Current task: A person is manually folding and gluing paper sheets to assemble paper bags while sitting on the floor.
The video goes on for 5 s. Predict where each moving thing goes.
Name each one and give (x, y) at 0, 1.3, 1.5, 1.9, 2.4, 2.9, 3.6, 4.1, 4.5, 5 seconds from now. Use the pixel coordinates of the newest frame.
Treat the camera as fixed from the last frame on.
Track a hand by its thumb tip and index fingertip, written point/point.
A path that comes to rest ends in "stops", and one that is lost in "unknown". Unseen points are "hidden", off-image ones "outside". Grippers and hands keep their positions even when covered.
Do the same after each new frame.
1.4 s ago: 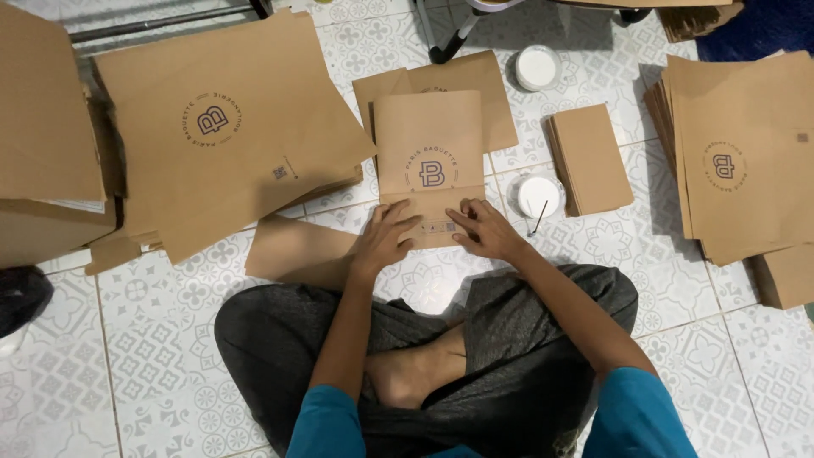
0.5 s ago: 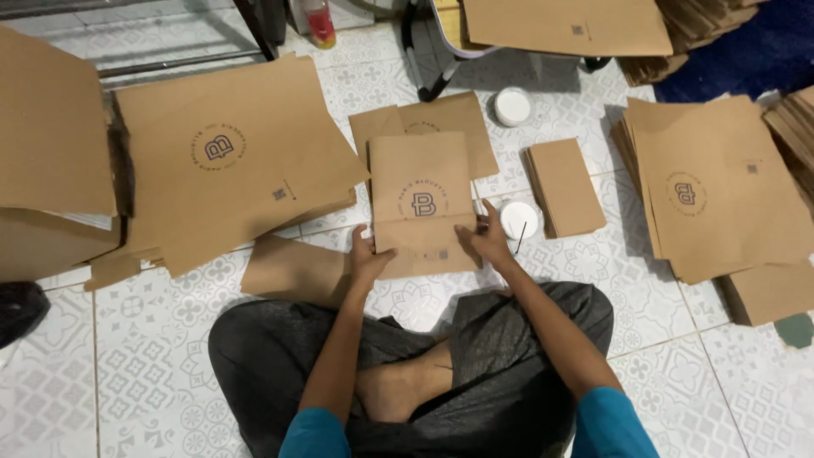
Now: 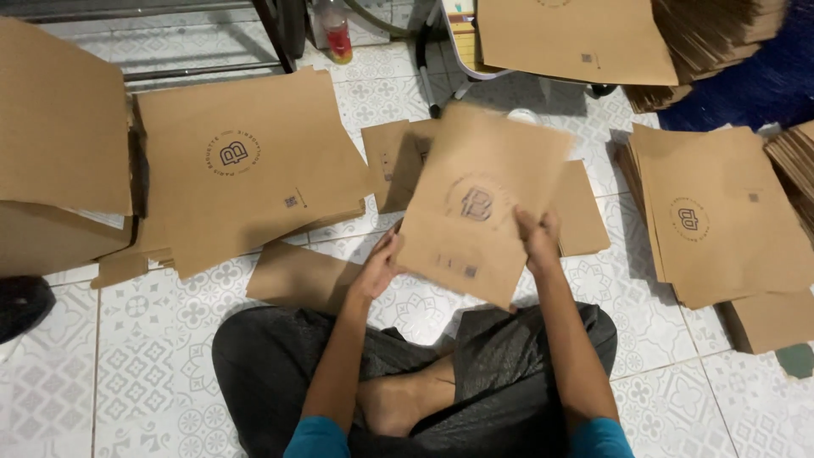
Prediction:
folded brown paper bag with logo: (481, 206) (429, 144) (432, 149) (435, 150) (437, 146) (446, 169) stops
large brown paper sheet with logo: (248, 165) (248, 165) (248, 165) (248, 165) (248, 165) (284, 162) (353, 211) (368, 199) stops
left hand: (400, 229)/(402, 220) (397, 227)/(390, 209) (398, 228)/(391, 208) (392, 223)/(390, 208) (392, 220)/(393, 211) (283, 223)/(283, 220) (271, 267)/(261, 232) (293, 246)/(280, 225) (292, 239)/(289, 220) (291, 238)/(288, 218)
right hand: (518, 202)/(528, 200) (456, 211)/(463, 211) (480, 209)/(493, 174) (487, 227)/(489, 189) (488, 217)/(491, 179) (413, 191)/(417, 183) (461, 242)/(464, 210) (452, 240)/(467, 210) (450, 236)/(458, 214) (447, 224)/(448, 225)

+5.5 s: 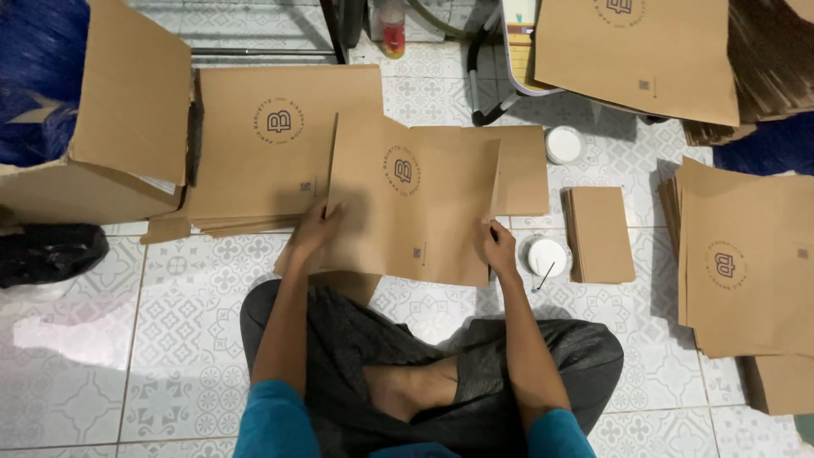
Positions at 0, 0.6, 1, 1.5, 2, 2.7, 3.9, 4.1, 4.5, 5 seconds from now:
large brown paper sheet with logo: (412, 204) (437, 236) (456, 202) (436, 208) (435, 203) (440, 208) (401, 214) (411, 238) (417, 246) (476, 211)
left hand: (345, 205)/(339, 198) (345, 258)/(327, 228) (344, 248)/(328, 238) (340, 244)/(330, 240) (372, 255)/(364, 246) (407, 255)/(415, 251) (421, 276)/(388, 244) (387, 278)/(386, 260) (354, 287)/(352, 259) (386, 270)/(346, 237)
right hand: (485, 216)/(482, 234) (538, 272)/(542, 254) (566, 268)/(586, 262) (496, 276)/(520, 244) (492, 265)/(490, 250) (440, 263)/(433, 254) (406, 345)/(394, 322) (428, 321)/(439, 293) (518, 256)/(498, 244) (509, 269)/(547, 208)

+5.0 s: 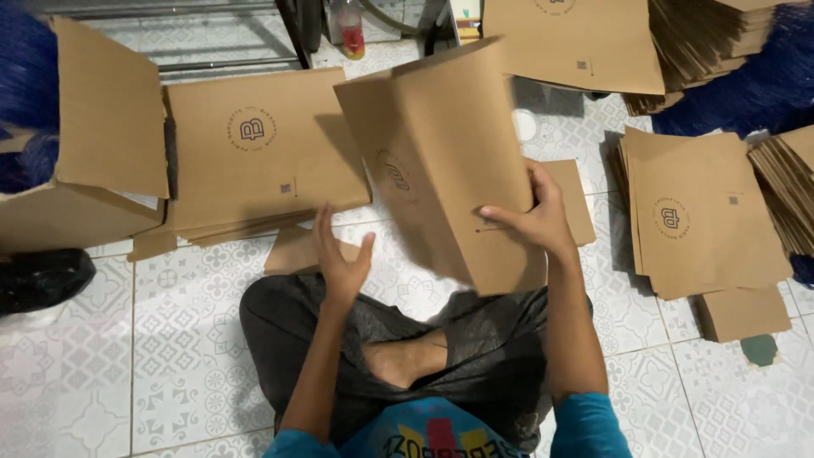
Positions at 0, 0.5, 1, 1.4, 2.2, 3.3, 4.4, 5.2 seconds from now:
large brown paper sheet with logo: (448, 172) (415, 223) (392, 224) (395, 213) (437, 195) (423, 215) (423, 220) (435, 200)
left hand: (371, 235)/(331, 206) (410, 237)/(407, 229) (374, 230)/(378, 235) (303, 234)/(325, 235) (347, 226)/(342, 215) (357, 255)/(372, 244) (376, 211)/(357, 214) (388, 205)/(383, 199)
right hand: (482, 216)/(508, 158) (424, 251)/(420, 226) (490, 241)/(486, 239) (517, 244)/(510, 239) (537, 204)/(533, 193) (461, 224)/(510, 207) (482, 228)/(492, 206) (480, 209)/(486, 201)

